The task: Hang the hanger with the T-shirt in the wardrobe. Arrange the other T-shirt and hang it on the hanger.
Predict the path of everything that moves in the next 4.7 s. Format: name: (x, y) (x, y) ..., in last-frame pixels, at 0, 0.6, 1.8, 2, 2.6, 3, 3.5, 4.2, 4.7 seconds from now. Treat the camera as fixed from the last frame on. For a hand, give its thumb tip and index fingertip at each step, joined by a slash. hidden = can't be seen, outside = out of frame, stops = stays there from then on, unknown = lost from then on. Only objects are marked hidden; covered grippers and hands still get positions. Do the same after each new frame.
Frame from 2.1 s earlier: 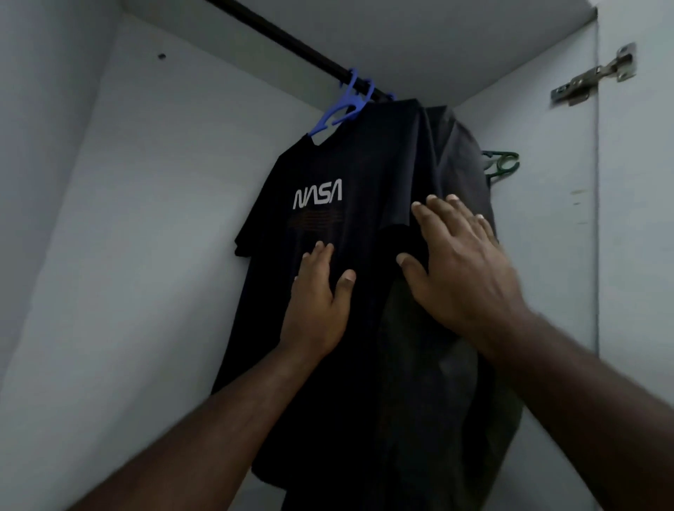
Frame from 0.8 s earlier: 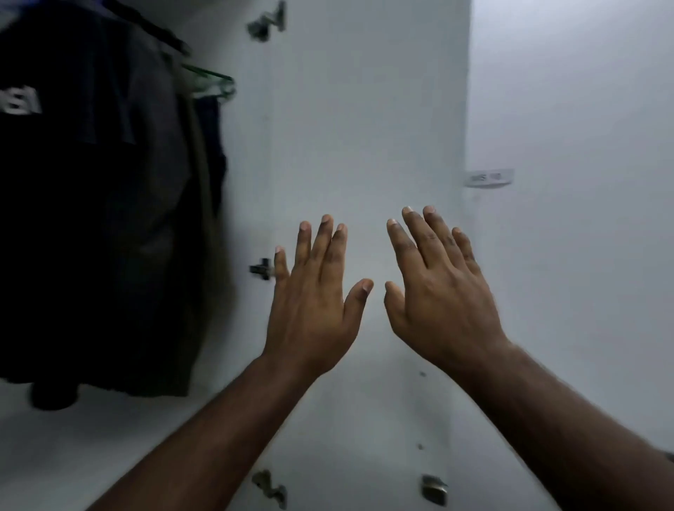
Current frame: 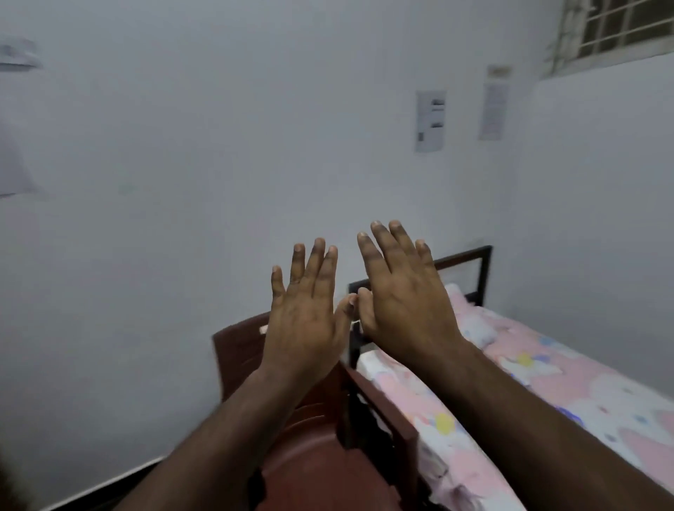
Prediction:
left hand: (349, 294)/(329, 250) (519, 271)/(508, 234) outside outside outside outside outside outside outside
right hand: (364, 293)/(368, 237) (536, 276)/(555, 234) outside outside outside outside outside outside outside

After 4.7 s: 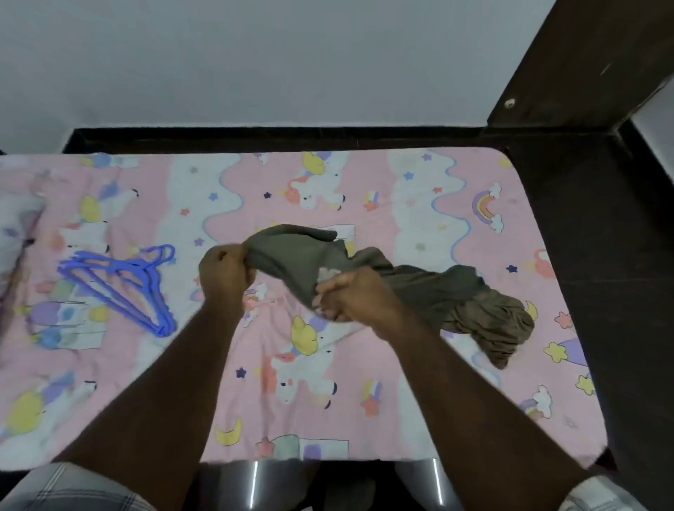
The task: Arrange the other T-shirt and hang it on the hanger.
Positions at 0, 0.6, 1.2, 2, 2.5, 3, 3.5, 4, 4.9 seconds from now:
dark green FINISH STRONG T-shirt: (353, 272) (316, 312) (325, 305) (282, 276) (253, 238) (170, 185) (148, 113) (157, 97) (147, 165)
left hand: (244, 253)/(246, 254) (215, 333)/(210, 332) (200, 340)/(198, 336) (200, 260)/(198, 264) (177, 158)/(180, 164) (117, 52)/(126, 61) (136, 139)/(133, 98) (63, 55)/(61, 58) outside
right hand: (327, 303)/(322, 296) (304, 342)/(303, 342) (234, 320)/(234, 320) (209, 254)/(201, 255) (190, 150)/(178, 141) outside outside outside outside

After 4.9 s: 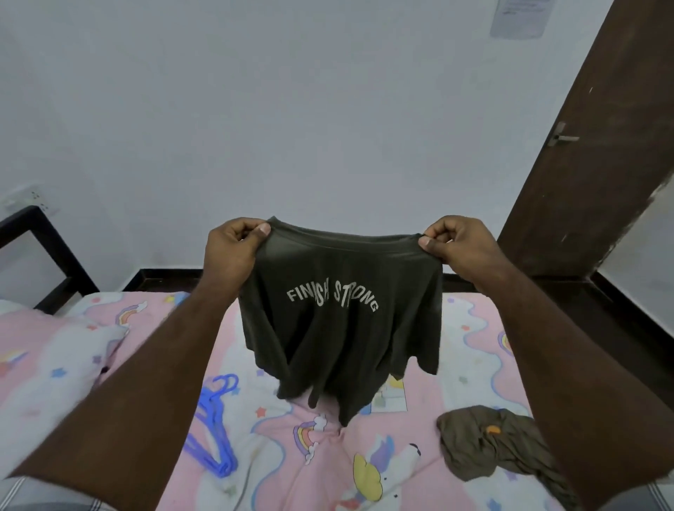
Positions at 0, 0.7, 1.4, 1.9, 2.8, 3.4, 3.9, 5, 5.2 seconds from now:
dark green FINISH STRONG T-shirt: (339, 316) (324, 429) (322, 424) (321, 422) (321, 422) (321, 422) (321, 422) (319, 431) (320, 425)
blue plastic hanger: (211, 421) (211, 421) (211, 421) (211, 421) (221, 389) (299, 355) (305, 363) (285, 359) (288, 359)
left hand: (266, 226)/(270, 227) (268, 414)/(270, 417) (272, 389)/(271, 387) (221, 452)/(220, 449) (208, 432)/(212, 427) (287, 370)/(286, 369) (311, 341)/(312, 343) (289, 337)/(291, 340) (292, 336)/(293, 338)
right hand: (420, 241)/(426, 244) (380, 419)/(383, 417) (353, 389)/(354, 391) (264, 436)/(266, 433) (247, 440)/(248, 435) (325, 412)/(323, 406) (346, 392)/(344, 388) (359, 383)/(359, 386) (360, 377)/(360, 378)

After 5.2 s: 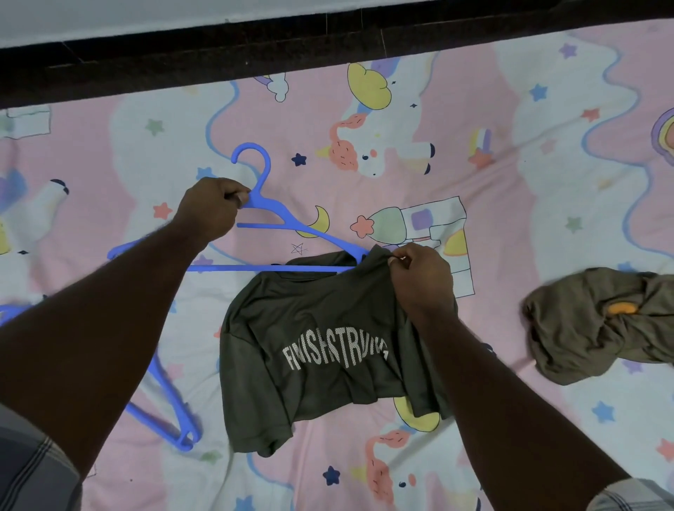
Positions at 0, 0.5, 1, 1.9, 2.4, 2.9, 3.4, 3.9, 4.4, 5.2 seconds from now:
dark green FINISH STRONG T-shirt: (332, 346) (348, 352) (337, 348) (344, 347) (347, 344) (332, 345) (345, 340) (340, 347) hidden hidden
blue plastic hanger: (247, 232) (360, 267) (338, 270) (352, 247) (356, 247) (386, 243) (367, 275) (346, 268) hidden hidden
left hand: (240, 193)/(246, 193) (351, 243)/(359, 245) (261, 269)/(266, 272) (301, 268)/(297, 278) (288, 272)/(294, 279) (272, 249)/(279, 254) (289, 278)/(293, 275) (257, 314)/(261, 308) unknown
right hand: (397, 258)/(394, 255) (386, 259)/(383, 255) (352, 258)/(344, 252) (349, 242)/(340, 235) (354, 241)/(346, 236) (335, 280)/(323, 279) (382, 243)/(394, 245) (363, 223)/(362, 218) unknown

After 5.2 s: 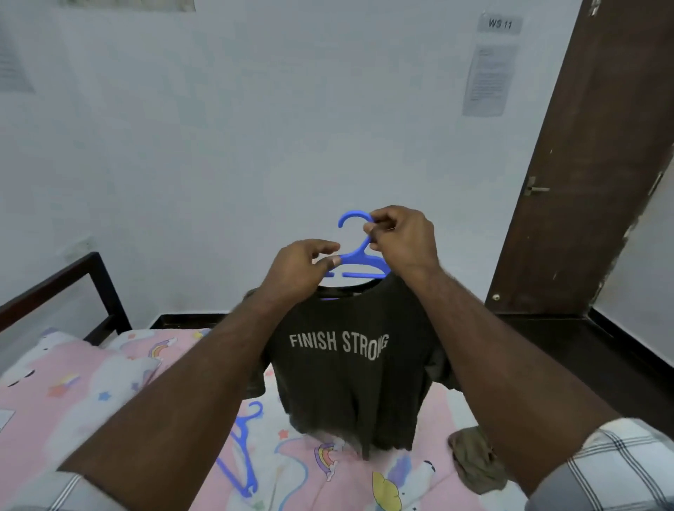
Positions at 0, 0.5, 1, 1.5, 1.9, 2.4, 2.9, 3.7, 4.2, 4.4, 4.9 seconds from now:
dark green FINISH STRONG T-shirt: (348, 358) (364, 360) (347, 327) (332, 329) (330, 339) (360, 344) (363, 338) (356, 346) (321, 343) (312, 340) (271, 345)
blue plastic hanger: (356, 263) (359, 249) (334, 215) (329, 218) (327, 226) (348, 222) (364, 225) (355, 226) (312, 222) (298, 217) (244, 219)
left hand: (336, 254)/(336, 244) (356, 235)/(361, 236) (325, 200)/(331, 200) (321, 203)/(327, 201) (319, 212)/(323, 210) (272, 242)/(273, 235) (219, 272)/(229, 271) (240, 266)/(256, 256) (230, 262)/(240, 258) (214, 260)/(226, 257) (153, 270)/(167, 264)
right hand: (366, 223)/(368, 219) (429, 244)/(429, 234) (457, 262)/(449, 255) (427, 244)/(420, 231) (410, 253)/(402, 239) (409, 238)/(401, 236) (424, 244)/(415, 240) (417, 247)/(408, 243) (420, 252)/(407, 236) (400, 244)/(386, 228) (357, 242)/(340, 230)

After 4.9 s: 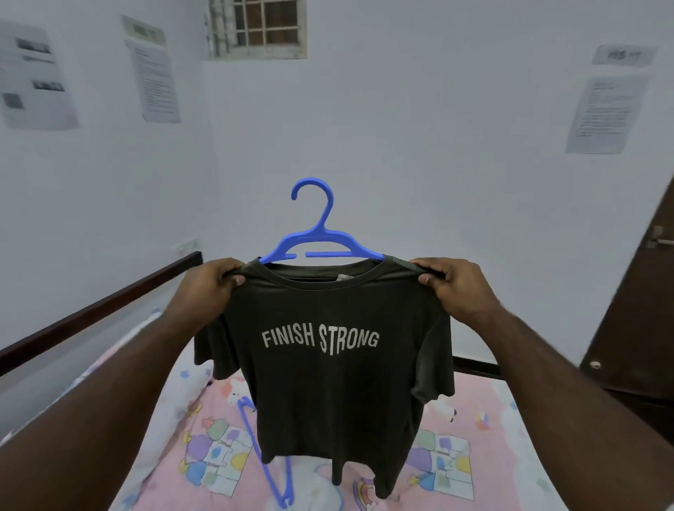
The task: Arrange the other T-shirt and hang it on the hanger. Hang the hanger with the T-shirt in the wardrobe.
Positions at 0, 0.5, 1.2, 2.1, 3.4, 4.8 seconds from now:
dark green FINISH STRONG T-shirt: (326, 363) (311, 381) outside hidden hidden hidden
blue plastic hanger: (320, 242) (268, 250) hidden hidden hidden hidden
left hand: (241, 276)/(252, 273) (160, 319)/(175, 314) unknown
right hand: (423, 278)/(408, 263) (384, 269)/(374, 258) (17, 423)/outside unknown

